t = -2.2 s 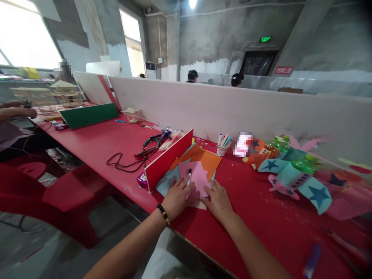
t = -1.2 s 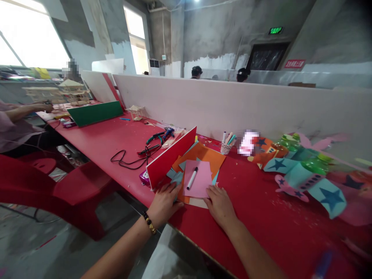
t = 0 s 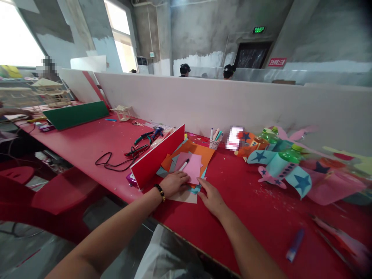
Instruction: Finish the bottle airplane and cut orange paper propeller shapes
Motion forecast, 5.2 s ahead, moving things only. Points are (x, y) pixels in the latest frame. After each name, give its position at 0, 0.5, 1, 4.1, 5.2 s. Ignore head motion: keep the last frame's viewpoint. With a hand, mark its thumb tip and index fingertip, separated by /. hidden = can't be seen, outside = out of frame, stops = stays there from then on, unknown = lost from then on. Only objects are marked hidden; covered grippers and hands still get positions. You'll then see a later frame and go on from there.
light blue paper sheet: (196, 188) (196, 188) (199, 185) (194, 175) (193, 172)
pink paper sheets: (189, 166) (188, 166) (187, 164) hidden (176, 157)
left hand: (189, 188)/(192, 181) (190, 189)/(190, 178) (196, 185)/(195, 175) unknown
right hand: (201, 192)/(196, 178) (201, 192)/(197, 178) (201, 190)/(198, 177) (204, 179)/(201, 168) (199, 173)/(200, 163)

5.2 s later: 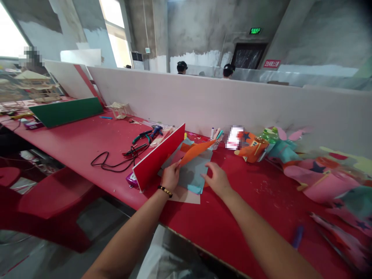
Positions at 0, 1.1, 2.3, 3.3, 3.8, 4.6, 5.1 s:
light blue paper sheet: (195, 172) (221, 191) (246, 205) (244, 221) (251, 229) (252, 214) (251, 215)
pink paper sheets: (178, 157) (187, 162) (183, 164) stops
orange paper sheet: (195, 152) (206, 159) (205, 165) stops
left hand: (180, 166)/(182, 165) (184, 172)/(185, 172) (231, 236)/(238, 235) (197, 211)/(208, 220) (201, 222)/(212, 224) (210, 202)/(206, 201) (211, 201)/(207, 199)
right hand: (202, 174)/(203, 163) (252, 225)/(245, 225) (259, 257)/(251, 246) outside/(286, 253) outside/(291, 266) (299, 252)/(308, 265) (295, 248)/(298, 252)

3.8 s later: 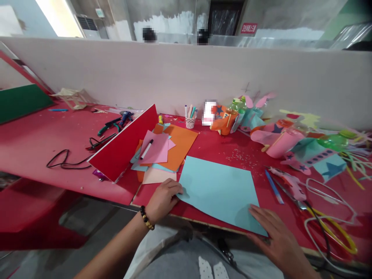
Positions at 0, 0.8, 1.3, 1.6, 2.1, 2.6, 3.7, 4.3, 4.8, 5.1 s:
light blue paper sheet: (220, 191) (221, 179) stops
left hand: (176, 197)/(185, 196) (184, 178)/(181, 178) (186, 177)/(183, 175) (186, 176)/(183, 175) (186, 176)/(183, 175) (186, 175)/(183, 174) (225, 209)/(227, 191) unknown
right hand: (251, 232)/(249, 211) (255, 199)/(261, 207) (253, 197)/(256, 199) (253, 198)/(256, 198) (253, 197)/(256, 198) (253, 196)/(255, 197) (253, 195)/(255, 191) (255, 195)/(258, 189) (215, 212)/(217, 188) (213, 214)/(216, 187)

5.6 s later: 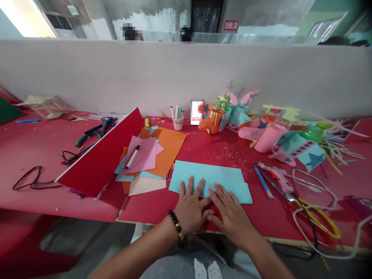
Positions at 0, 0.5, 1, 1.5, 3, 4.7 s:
light blue paper sheet: (210, 181) (209, 181) (218, 181) (217, 181) (216, 177) (209, 153)
left hand: (213, 212)/(215, 194) (189, 207)/(194, 190) (201, 213)/(201, 194) (190, 211)/(191, 194) (189, 169)/(184, 163) (185, 165)/(189, 165)
right hand: (210, 215)/(209, 191) (222, 212)/(225, 189) (208, 222)/(211, 193) (234, 210)/(238, 187) (245, 183)/(249, 171) (242, 152)/(239, 156)

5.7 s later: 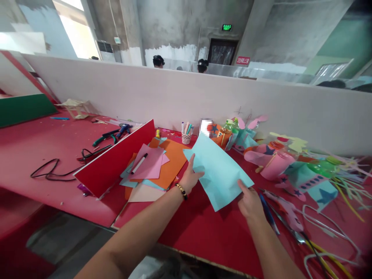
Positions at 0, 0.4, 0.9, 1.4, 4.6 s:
light blue paper sheet: (217, 171) (214, 174) (217, 199) (211, 197) (186, 150)
red and yellow scissors: (304, 240) (304, 240) (304, 240) (304, 240) (218, 212)
left hand: (203, 174)/(193, 155) (194, 174)/(193, 154) (195, 168)/(191, 151) unknown
right hand: (237, 180)/(236, 177) (239, 184)/(237, 179) (229, 195)/(225, 188) (229, 195)/(224, 188) (221, 234)/(213, 225)

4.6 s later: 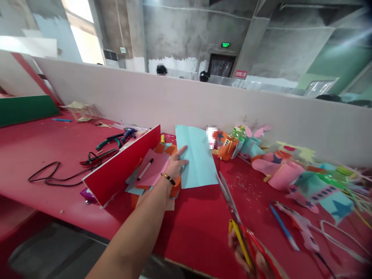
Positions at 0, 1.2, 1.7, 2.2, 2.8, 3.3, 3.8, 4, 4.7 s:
light blue paper sheet: (196, 157) (199, 160) (200, 160) (199, 160) (199, 160) (200, 161) (204, 162) stops
red and yellow scissors: (239, 223) hidden (226, 219) hidden hidden hidden (224, 212) stops
left hand: (190, 162)/(186, 146) (194, 161)/(189, 146) (195, 162)/(190, 146) (195, 162)/(191, 147) (195, 162)/(191, 147) (196, 162)/(191, 147) (198, 164)/(194, 148) stops

